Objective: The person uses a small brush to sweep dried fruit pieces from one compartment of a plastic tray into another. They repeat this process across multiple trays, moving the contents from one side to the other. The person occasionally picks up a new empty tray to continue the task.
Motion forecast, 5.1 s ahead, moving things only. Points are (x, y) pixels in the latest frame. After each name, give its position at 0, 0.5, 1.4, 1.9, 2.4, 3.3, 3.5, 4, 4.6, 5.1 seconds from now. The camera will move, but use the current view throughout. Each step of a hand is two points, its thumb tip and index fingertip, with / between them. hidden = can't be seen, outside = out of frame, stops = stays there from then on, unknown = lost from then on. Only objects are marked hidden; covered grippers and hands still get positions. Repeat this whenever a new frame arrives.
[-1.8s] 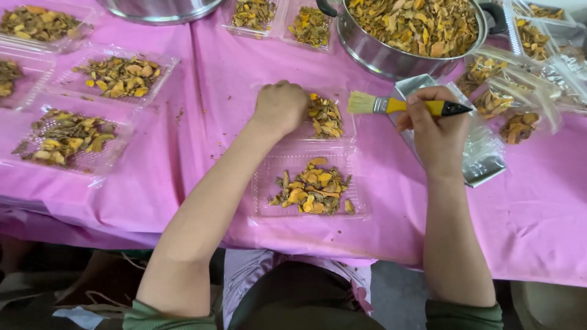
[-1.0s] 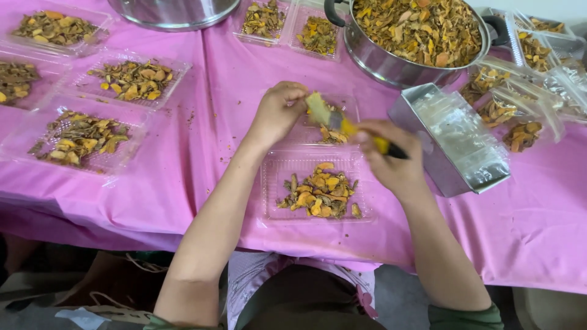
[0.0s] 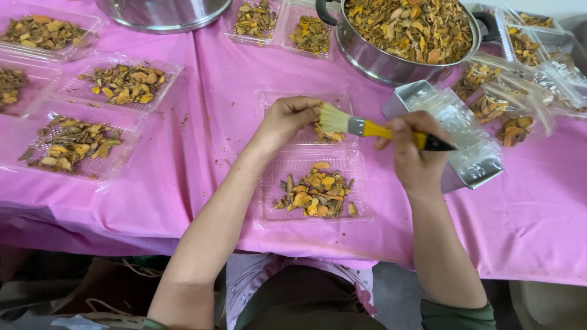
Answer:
yellow-handled brush: (385, 131) (374, 147) (408, 136) (517, 153) outside (356, 100) (362, 100) (403, 90) (393, 54) (385, 71)
small dried fruit slice: (318, 109) (319, 102) (316, 100) (323, 107) (328, 108) (322, 100) (328, 105) (319, 95) (313, 92) (285, 87)
left hand: (323, 112)/(331, 106) (317, 104)/(323, 96) (316, 109)/(320, 100) (328, 110)/(316, 114) (329, 114)/(331, 114) (321, 97)/(323, 101) (326, 109)/(327, 106) (315, 102)/(319, 86) (310, 96)/(316, 86) (288, 90)/(288, 84)
right hand: (389, 116)/(381, 125) (376, 128)/(375, 134) (425, 113)/(407, 136) (531, 176)/(552, 197) (567, 144)/(582, 134) (326, 109)/(322, 99) (331, 112)/(326, 99) (425, 46)/(395, 82) (398, 58)/(399, 47) (390, 55)/(385, 68)

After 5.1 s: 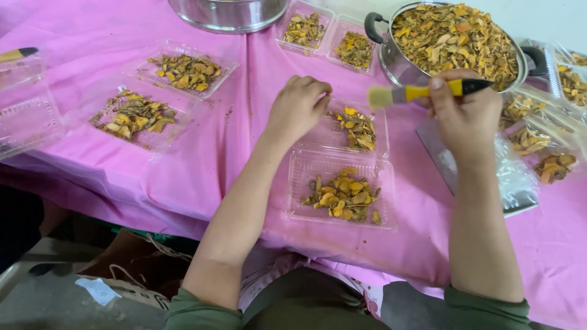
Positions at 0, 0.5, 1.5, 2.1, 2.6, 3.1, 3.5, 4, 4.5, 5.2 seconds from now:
yellow-handled brush: (427, 92) (473, 114) (405, 138) (406, 138) (403, 140) (420, 132) (460, 127) (425, 120) (409, 134) (411, 122)
small dried fruit slice: (326, 95) hidden hidden (318, 109) (340, 113) (347, 115) (362, 115) (350, 102) stops
left hand: (328, 99)/(329, 93) (304, 117)/(309, 117) (309, 107)/(312, 104) (320, 113)/(324, 107) (340, 118)/(347, 110) (347, 120)/(352, 113) (359, 121)/(368, 110) (351, 108)/(356, 96) (352, 112)/(359, 98) (343, 105)/(353, 82)
right hand: (435, 77)/(428, 89) (484, 67)/(475, 105) (391, 145)/(400, 140) (389, 150)/(399, 134) (392, 147)/(400, 138) (402, 121)/(411, 128) (487, 99)/(463, 117) (448, 120)/(433, 119) (424, 125)/(421, 132) (421, 128)/(417, 124)

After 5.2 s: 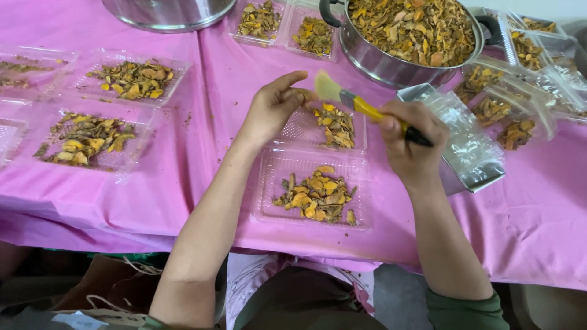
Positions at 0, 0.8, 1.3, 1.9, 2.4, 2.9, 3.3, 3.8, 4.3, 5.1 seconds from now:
yellow-handled brush: (371, 110) (394, 115) (394, 114) (400, 118) (377, 127) (350, 111) (331, 106) (338, 110) (358, 98) (323, 82)
small dried fruit slice: (309, 99) (266, 70) (230, 46) (293, 82) (259, 74) (273, 81) (280, 86) (295, 110) (303, 114) hidden
left hand: (302, 99)/(309, 73) (240, 66)/(239, 63) (226, 51)/(228, 43) (287, 80)/(294, 75) (255, 76)/(256, 64) (270, 89)/(280, 79) (276, 92)/(286, 84) (290, 118)/(296, 117) (295, 121)/(303, 125) (322, 107)/(315, 100)
right hand: (382, 116)/(377, 111) (408, 96)/(400, 110) (406, 96)/(399, 105) (417, 91)/(403, 102) (363, 129)/(369, 128) (345, 117)/(342, 108) (323, 119)/(332, 108) (328, 124)/(336, 111) (336, 86)/(350, 96) (336, 77)/(348, 58)

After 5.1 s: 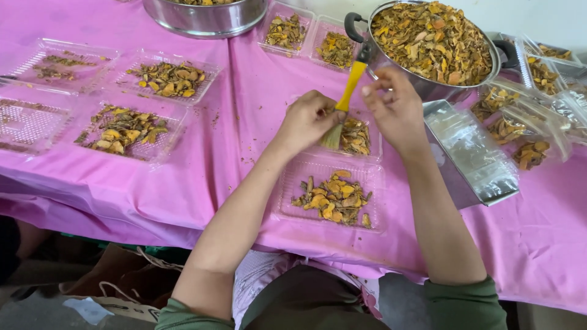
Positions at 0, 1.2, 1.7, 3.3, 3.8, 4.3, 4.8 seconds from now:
yellow-handled brush: (348, 93) (326, 99) (329, 113) (310, 108) (293, 109) (269, 100) (257, 98)
clear clamshell tray of dried slices: (334, 159) (334, 159) (334, 159) (334, 159) (334, 159) (308, 142) (298, 137)
empty clear clamshell tray: hidden hidden hidden (560, 257) (494, 226) (418, 191) (401, 234)
left hand: (345, 117)/(339, 109) (316, 116)/(314, 111) (319, 124)/(319, 118) (303, 116)/(301, 114) (295, 117)/(287, 117) (268, 105)/(262, 114) (254, 101)/(253, 111)
right hand: (362, 89)/(374, 72) (355, 115)/(361, 99) (366, 169)/(361, 150) (539, 255)/(531, 230) unknown

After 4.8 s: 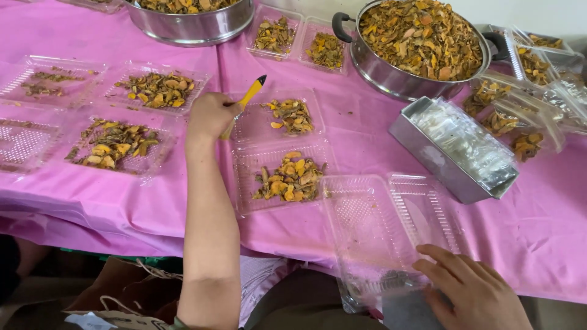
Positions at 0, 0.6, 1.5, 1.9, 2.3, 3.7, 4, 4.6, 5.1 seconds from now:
yellow-handled brush: (243, 104) (243, 105) (243, 104) (244, 103) (257, 98) (336, 99) (352, 103) (365, 93) (397, 97)
clear clamshell tray of dried slices: (280, 144) (279, 145) (279, 143) (282, 141) (287, 139) (297, 143) stops
empty clear clamshell tray: (394, 234) (393, 246) (393, 246) (396, 236) (432, 167) (406, 147) stops
metal tin of plastic bags: (456, 149) (456, 142) (531, 206) (525, 202) stops
left hand: (240, 107)/(239, 117) (239, 109)/(239, 118) (240, 108)/(241, 113) (242, 107)/(240, 117) (258, 102)/(253, 104) (319, 111)/(323, 105) (323, 112)/(329, 103) (300, 105)/(301, 84) (276, 113)/(290, 102)
right hand: (428, 289)/(414, 264) (451, 198)/(457, 172) (528, 235)/(538, 226) (458, 211)/(451, 187) (435, 113)/(418, 106) (356, 135)/(391, 73) (358, 92)/(359, 89) (372, 84)/(380, 82) (399, 80)/(398, 82)

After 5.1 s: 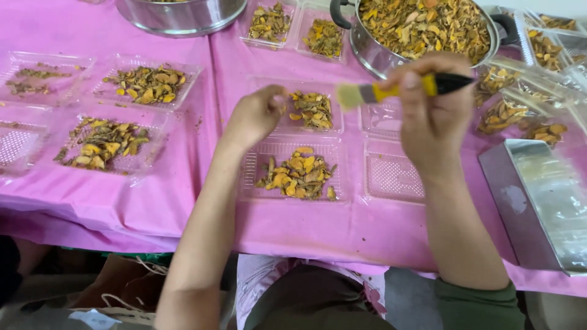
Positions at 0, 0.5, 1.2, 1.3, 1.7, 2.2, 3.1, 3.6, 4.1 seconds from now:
yellow-handled brush: (404, 89) (370, 201) (375, 130) (354, 164) (353, 157) (402, 122) (410, 112) (418, 118) (471, 99)
clear clamshell tray of dried slices: (293, 138) (271, 129) (267, 131) (270, 130) (268, 125) (301, 122) (318, 128) stops
small dried fruit slice: hidden hidden (253, 159) (264, 161) (241, 173) (358, 173) (325, 95) (339, 100) (410, 175)
left hand: (274, 105)/(288, 93) (234, 121)/(246, 108) (248, 166)/(261, 153) (258, 167)/(270, 155) (233, 183)/(248, 169) (351, 178)/(363, 172) (329, 112)/(329, 85) (340, 115)/(341, 93) (353, 142)/(349, 142)
right hand: (405, 69)/(404, 71) (330, 206)/(315, 193) (336, 127)/(333, 127) (317, 163)/(316, 155) (319, 158)/(313, 161) (357, 116)/(360, 101) (404, 122)/(407, 128) (417, 117)/(425, 116) (484, 90)/(488, 101)

